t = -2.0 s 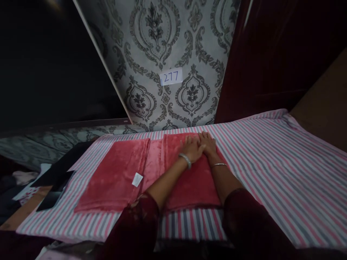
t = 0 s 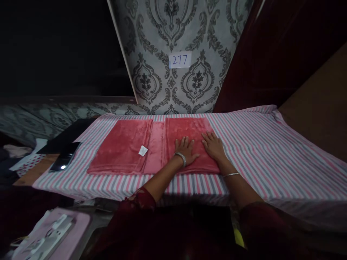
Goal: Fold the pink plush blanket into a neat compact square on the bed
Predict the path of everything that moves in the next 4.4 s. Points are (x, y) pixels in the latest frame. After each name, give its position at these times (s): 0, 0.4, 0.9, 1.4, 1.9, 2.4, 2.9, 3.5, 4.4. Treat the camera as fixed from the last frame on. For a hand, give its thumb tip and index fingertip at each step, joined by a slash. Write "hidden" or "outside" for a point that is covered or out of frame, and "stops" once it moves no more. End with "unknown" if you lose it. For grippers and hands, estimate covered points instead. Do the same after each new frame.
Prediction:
left hand: (198, 154)/(193, 141) (177, 152)/(176, 141) (168, 154)/(165, 157) (166, 153)/(163, 158) (168, 161)/(163, 165) (166, 162)/(162, 166) (172, 155)/(170, 145) (185, 159)/(175, 144) (190, 146)/(185, 135)
right hand: (203, 141)/(201, 134) (203, 140)/(202, 134) (210, 145)/(213, 137) (216, 152)/(219, 145) (217, 157)/(217, 148) (216, 158)/(216, 149) (216, 144)/(218, 136) (199, 147)/(201, 138) (190, 141)/(189, 134)

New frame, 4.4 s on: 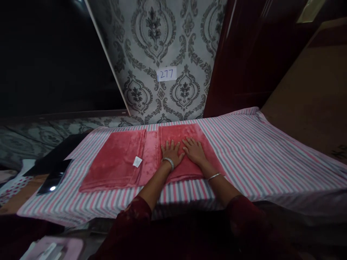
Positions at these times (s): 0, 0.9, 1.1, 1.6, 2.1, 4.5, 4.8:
pink plush blanket: (152, 155) (152, 155) (152, 155) (152, 155) (152, 155) hidden (160, 156)
left hand: (184, 153)/(178, 143) (173, 153)/(168, 144) (174, 153)/(168, 144) (180, 162)/(175, 149) (175, 178)/(173, 164) unknown
right hand: (184, 148)/(182, 141) (176, 150)/(174, 142) (189, 147)/(189, 140) (191, 156)/(193, 146) (196, 168)/(194, 158) (132, 180)/(131, 169) (141, 157)/(138, 153)

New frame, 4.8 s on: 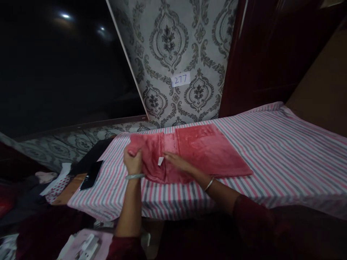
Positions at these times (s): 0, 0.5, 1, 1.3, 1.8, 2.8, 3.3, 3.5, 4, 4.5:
pink plush blanket: (182, 154) (194, 150) (199, 145) (199, 148) (202, 148) (205, 150) (202, 150) (200, 149) (180, 160) (178, 160)
left hand: (140, 151)/(136, 147) (206, 173)/(211, 160) (210, 158)/(216, 151) (213, 163)/(220, 156) (215, 168)/(219, 157) (190, 174)/(177, 156) (183, 167)/(183, 164) unknown
right hand: (164, 155)/(160, 152) (204, 141)/(197, 143) unknown

